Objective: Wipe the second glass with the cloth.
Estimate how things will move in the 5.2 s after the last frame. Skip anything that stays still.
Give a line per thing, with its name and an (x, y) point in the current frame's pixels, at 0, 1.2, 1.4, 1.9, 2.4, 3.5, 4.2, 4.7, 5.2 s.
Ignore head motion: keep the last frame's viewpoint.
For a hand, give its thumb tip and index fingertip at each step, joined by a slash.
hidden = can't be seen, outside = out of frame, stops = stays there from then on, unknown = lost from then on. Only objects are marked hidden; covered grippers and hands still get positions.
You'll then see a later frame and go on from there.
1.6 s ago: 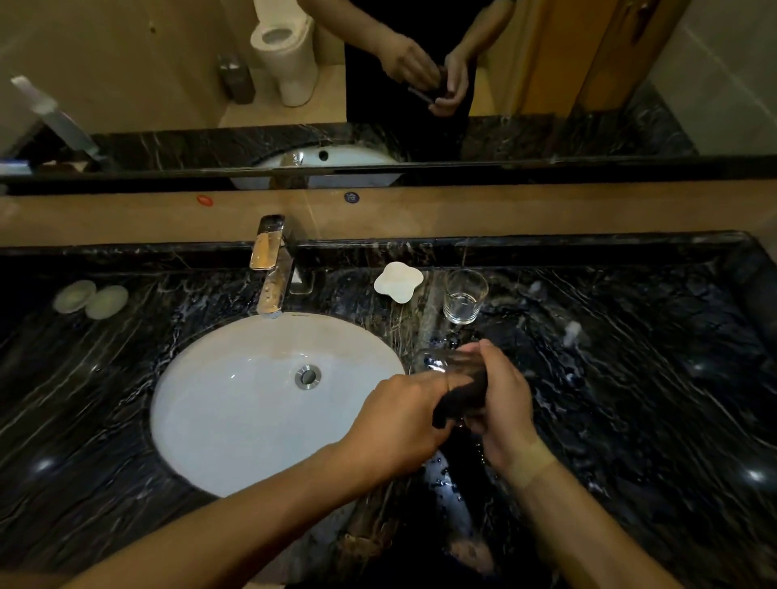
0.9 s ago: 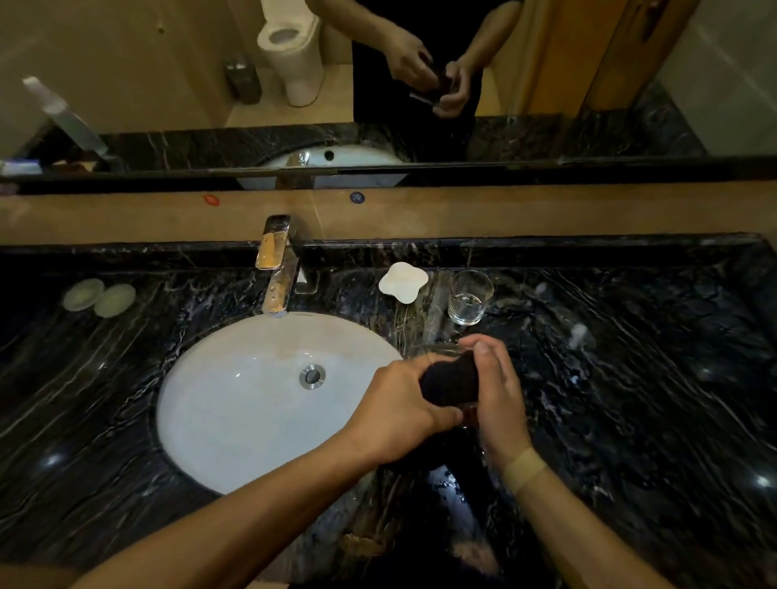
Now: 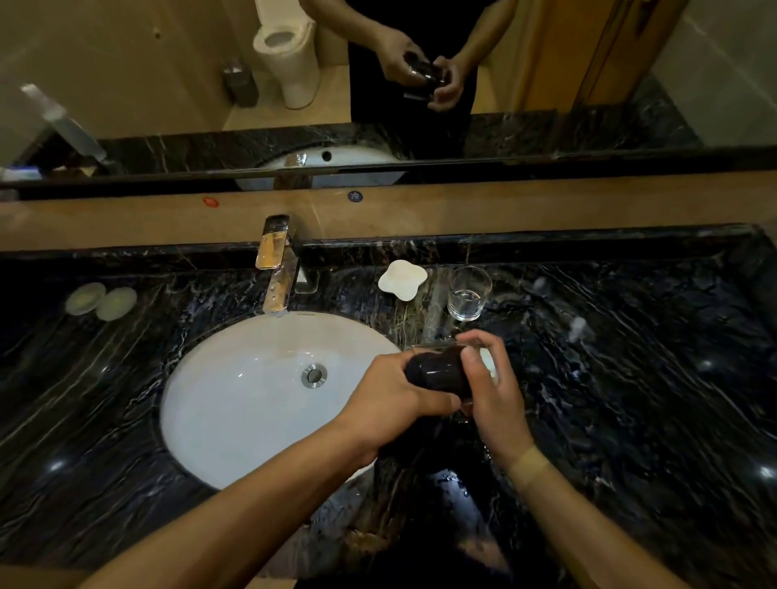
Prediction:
clear drinking glass: (454, 370) (453, 374) (459, 386) (447, 374) (454, 392) (450, 369) (439, 392) (456, 432) (471, 392)
black cloth: (437, 372) (448, 386) (429, 375) (433, 370) (429, 386) (437, 372) (431, 401) (436, 427) (382, 364)
left hand: (457, 404)/(455, 363) (448, 409)/(471, 378) (424, 402)/(455, 400) (458, 396)/(457, 364) (425, 404)/(452, 404) (458, 400)/(455, 357) (430, 416)/(450, 388) (425, 431)/(446, 441) (367, 370)/(395, 340)
right hand: (466, 351)/(454, 341) (469, 329)/(439, 360) (450, 337)/(437, 388) (464, 344)/(447, 341) (446, 348)/(430, 395) (468, 345)/(452, 335) (422, 456)/(416, 350) (463, 483)/(417, 416) (459, 428)/(438, 357)

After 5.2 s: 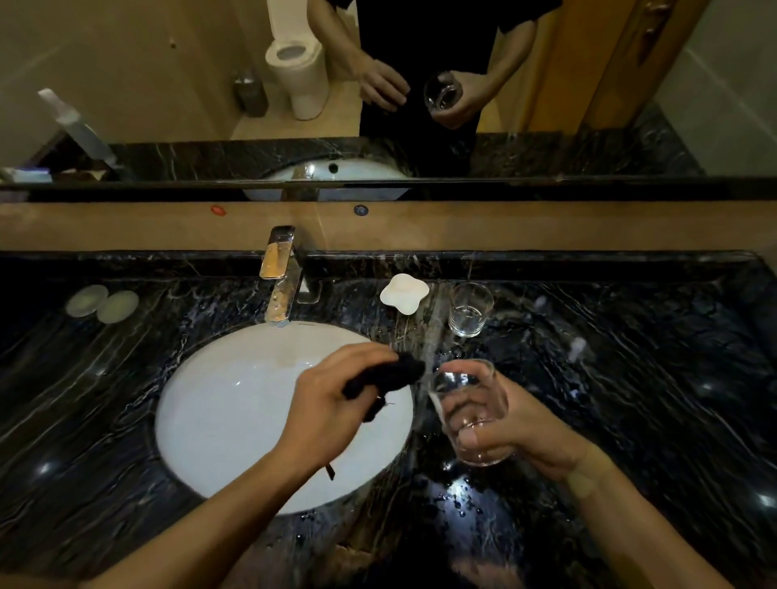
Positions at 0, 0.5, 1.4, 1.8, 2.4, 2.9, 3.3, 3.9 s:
clear drinking glass: (471, 410) (475, 383) (468, 368) (455, 379) (468, 364) (457, 368) (462, 365) (471, 361)
black cloth: (382, 379) (448, 379) (430, 355) (419, 361) (423, 348) (416, 342) (425, 354) (429, 345)
left hand: (367, 385)/(397, 356) (476, 409)/(451, 351) (434, 365)/(427, 329) (409, 343)/(419, 326) (423, 351)/(420, 317) (422, 343)/(417, 308) (418, 338)/(419, 313) (432, 346)/(434, 312)
right hand: (458, 448)/(439, 374) (467, 353)/(467, 346) (444, 349)/(464, 327) (435, 356)/(440, 332) (433, 352)/(478, 329) (446, 341)/(472, 313) (444, 344)/(452, 324) (438, 339)/(466, 325)

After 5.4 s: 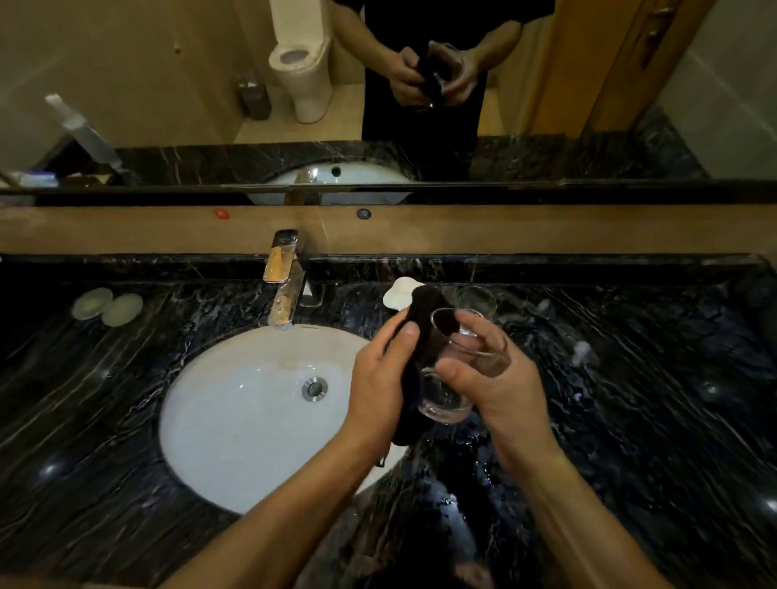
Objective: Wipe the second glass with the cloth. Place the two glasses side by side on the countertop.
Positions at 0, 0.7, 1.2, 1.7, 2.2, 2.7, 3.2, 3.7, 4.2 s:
clear drinking glass: (459, 364) (466, 371) (486, 370) (542, 411) (531, 411) (530, 405) (541, 400) (509, 414) (345, 490)
clear drinking glass: (475, 304) (475, 304) (475, 304) (475, 304) (475, 304) (475, 304) (473, 309) (417, 375) (210, 544)
black cloth: (419, 358) (428, 451) (438, 465) (396, 377) (376, 317) stops
left hand: (422, 325)/(431, 303) (432, 382)/(466, 391) (446, 405)/(477, 419) (405, 375)/(404, 346) (377, 316)/(359, 278) (481, 354)/(459, 291) (488, 334)/(463, 293) (437, 408)/(412, 353) (253, 571)/(209, 501)
right hand: (437, 371)/(455, 316) (425, 402)/(470, 324) (445, 394)/(488, 332) (506, 423)/(549, 386) (495, 426)/(534, 390) (498, 420)/(535, 385) (507, 412)/(547, 378) (479, 444)/(507, 386) (326, 550)/(332, 464)

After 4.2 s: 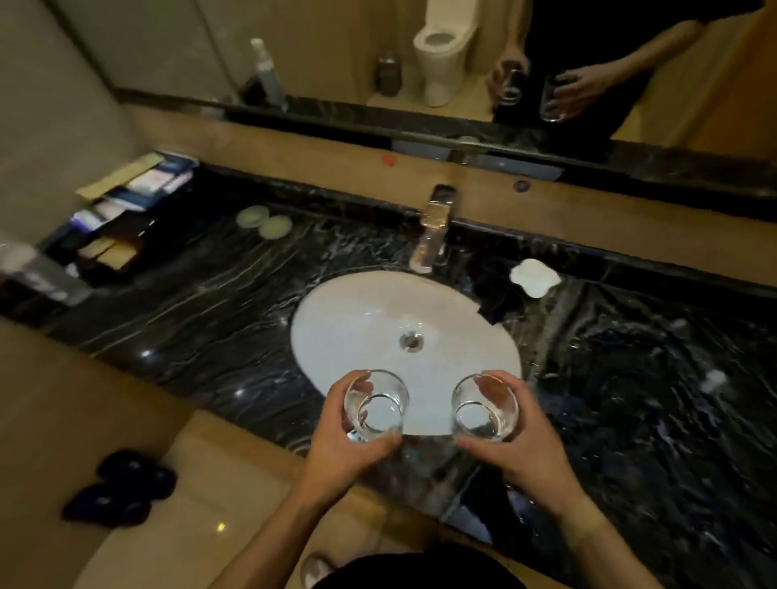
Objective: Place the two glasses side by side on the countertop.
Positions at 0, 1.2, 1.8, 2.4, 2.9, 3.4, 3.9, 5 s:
clear drinking glass: (483, 408) (144, 384) (184, 284) (196, 263) (192, 257) (226, 225) (257, 203) (266, 205)
clear drinking glass: (375, 406) (11, 425) (92, 295) (133, 246) (155, 236) (199, 219) (236, 194) (246, 198)
left hand: (399, 441)/(368, 378) (43, 441)/(6, 398) (113, 312)/(97, 276) (135, 269)/(143, 231) (154, 255)/(164, 221) (201, 237)/(205, 206) (240, 209)/(240, 182) (247, 214)/(250, 186)
right hand: (456, 450)/(476, 383) (128, 426)/(138, 358) (171, 314)/(179, 260) (175, 284)/(205, 245) (169, 273)/(203, 242) (201, 233)/(241, 215) (239, 212)/(270, 193) (247, 215)/(278, 196)

